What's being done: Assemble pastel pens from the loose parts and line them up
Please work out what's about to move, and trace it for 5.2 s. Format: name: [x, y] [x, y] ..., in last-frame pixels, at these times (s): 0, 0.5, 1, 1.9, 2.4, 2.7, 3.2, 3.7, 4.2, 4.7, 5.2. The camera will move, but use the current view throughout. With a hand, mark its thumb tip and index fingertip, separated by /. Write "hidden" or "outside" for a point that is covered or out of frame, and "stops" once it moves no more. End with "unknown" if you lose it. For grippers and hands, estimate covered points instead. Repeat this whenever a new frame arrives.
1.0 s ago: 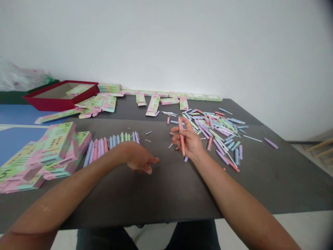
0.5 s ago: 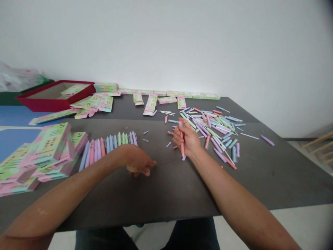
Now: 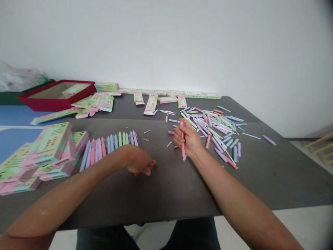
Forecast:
salmon pink pen: [183, 140] [176, 139] [126, 143] [116, 133] [133, 132] stops
lilac pen barrel: hidden hidden hidden hidden hidden hidden [205, 130] [184, 130] [155, 147] [147, 145] [146, 145]
left hand: [148, 174]/[154, 165] [144, 171]/[153, 156] [135, 167]/[145, 149] [132, 171]/[145, 155] [140, 176]/[150, 160] [144, 179]/[152, 163] [148, 179]/[154, 165] [147, 172]/[155, 154] [154, 161]/[157, 148] [146, 156]/[154, 136] [145, 156]/[154, 137]
right hand: [179, 128]/[181, 119] [178, 127]/[175, 126] [144, 136]/[144, 136] [142, 138]/[143, 135] [165, 138]/[165, 137] [206, 122]/[207, 124] [206, 126]/[207, 128] [190, 128]/[189, 127] [154, 150]/[151, 148] [195, 126]/[193, 126] [213, 135]/[215, 138]

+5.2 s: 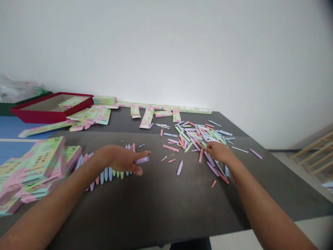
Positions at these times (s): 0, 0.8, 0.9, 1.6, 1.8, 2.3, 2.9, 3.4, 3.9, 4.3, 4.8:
lilac pen barrel: [142, 160] [142, 164] [143, 164] [142, 164] [142, 165] [143, 166] [144, 167] [144, 169] [141, 166] [142, 169] [144, 173]
small lilac plunger rod: hidden hidden [185, 140] [167, 158] [167, 159] [167, 161] [156, 167] [159, 165] [160, 166] [158, 166] [161, 165]
left hand: [140, 172]/[150, 152] [138, 176]/[151, 159] [138, 177]/[151, 160] [137, 179]/[148, 164] [137, 179]/[147, 165] [138, 181]/[148, 166] [138, 182]/[144, 176] [138, 183]/[145, 174] [137, 181]/[146, 171] [136, 183]/[145, 176] [136, 185]/[145, 179]
right hand: [206, 149]/[208, 152] [193, 144]/[191, 141] [189, 143]/[185, 141] [168, 160]/[163, 151] [169, 160]/[163, 152] [167, 160]/[163, 155] [158, 168]/[153, 162] [161, 167]/[156, 158] [159, 166]/[156, 161] [162, 170]/[156, 166] [160, 168]/[156, 168]

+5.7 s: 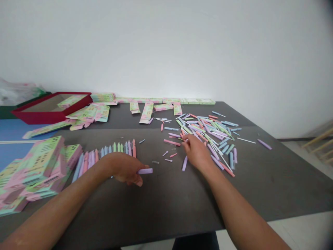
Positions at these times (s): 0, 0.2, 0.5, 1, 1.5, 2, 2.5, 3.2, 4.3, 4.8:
lilac pen barrel: [145, 171] [146, 172] [145, 172] [147, 175] [147, 176] [147, 175] [144, 172] [145, 176] [147, 178] [149, 179]
small lilac plunger rod: [169, 160] [169, 160] [169, 160] [169, 160] [169, 160] hidden hidden [163, 161] [163, 166] [161, 164]
small pink plunger rod: [173, 155] [173, 155] [174, 154] [182, 148] stops
left hand: [137, 184]/[147, 171] [137, 184]/[147, 171] [138, 184]/[147, 172] [139, 187]/[148, 173] [140, 188]/[147, 174] [139, 187]/[147, 173] [137, 186]/[146, 170] [138, 188]/[146, 175] [140, 192]/[146, 178] [141, 193]/[146, 177]
right hand: [183, 145]/[182, 141] [191, 139]/[189, 140] [179, 153]/[176, 151] [185, 148]/[185, 149] [172, 159]/[171, 159] [166, 156]/[165, 153] [164, 165]/[161, 165] [165, 159]/[164, 159] [166, 166]/[167, 167] [164, 165]/[165, 166]

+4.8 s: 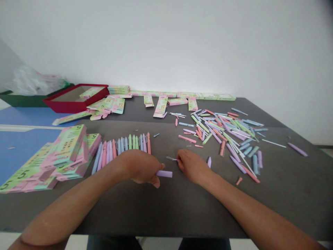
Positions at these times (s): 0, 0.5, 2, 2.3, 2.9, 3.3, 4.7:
lilac pen barrel: [164, 174] [165, 175] [164, 176] [165, 177] [165, 177] [164, 179] [159, 165]
small lilac plunger rod: [175, 160] [174, 159] [173, 157] [173, 156] [170, 157] [164, 156] [170, 149]
left hand: [158, 186]/[161, 171] [158, 187]/[162, 170] [159, 189]/[162, 171] [159, 190]/[163, 173] [158, 190]/[164, 173] [157, 193]/[164, 174] [153, 178]/[160, 162]
right hand: [179, 160]/[179, 161] [177, 159]/[177, 159] [177, 157]/[176, 159] [176, 157]/[176, 158] [170, 160]/[171, 157] [166, 157]/[167, 156] [172, 151]/[169, 150]

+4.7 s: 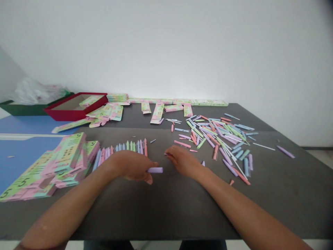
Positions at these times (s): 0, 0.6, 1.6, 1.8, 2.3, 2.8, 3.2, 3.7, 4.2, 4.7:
lilac pen barrel: [155, 170] [154, 159] [156, 164] [156, 164] [162, 155] [172, 152] [173, 153] [177, 154] [178, 152] [193, 132]
left hand: [150, 183]/[157, 168] [150, 173]/[148, 173] [151, 178]/[150, 177] [151, 178]/[152, 177] [160, 171]/[162, 165] unknown
right hand: [168, 156]/[165, 156] [171, 161]/[159, 154] [163, 169]/[159, 161] [162, 171]/[159, 160] [165, 155]/[164, 154] [178, 145]/[175, 143] [181, 143]/[179, 144] [181, 142]/[183, 147] [182, 141]/[182, 146] [202, 125]/[202, 126]

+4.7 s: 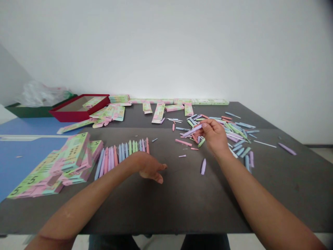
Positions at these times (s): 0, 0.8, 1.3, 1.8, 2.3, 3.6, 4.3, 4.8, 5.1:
lilac pen barrel: [194, 130] [190, 130] [187, 132] [180, 137] [165, 158] [161, 162] [163, 169] [165, 173] [165, 174]
left hand: [162, 184]/[166, 166] [160, 185]/[165, 174] [159, 183]/[165, 173] [159, 175]/[163, 161] [163, 172]/[167, 155] [155, 172]/[163, 158] [155, 179]/[164, 164] [156, 183]/[165, 170] [157, 185]/[165, 169]
right hand: [203, 123]/[202, 124] [194, 134]/[191, 132] [192, 137]/[188, 133] [185, 141]/[182, 141] [171, 159]/[165, 158] [177, 157]/[174, 155] [203, 144]/[200, 145] [195, 150]/[192, 149] [195, 148]/[194, 149]

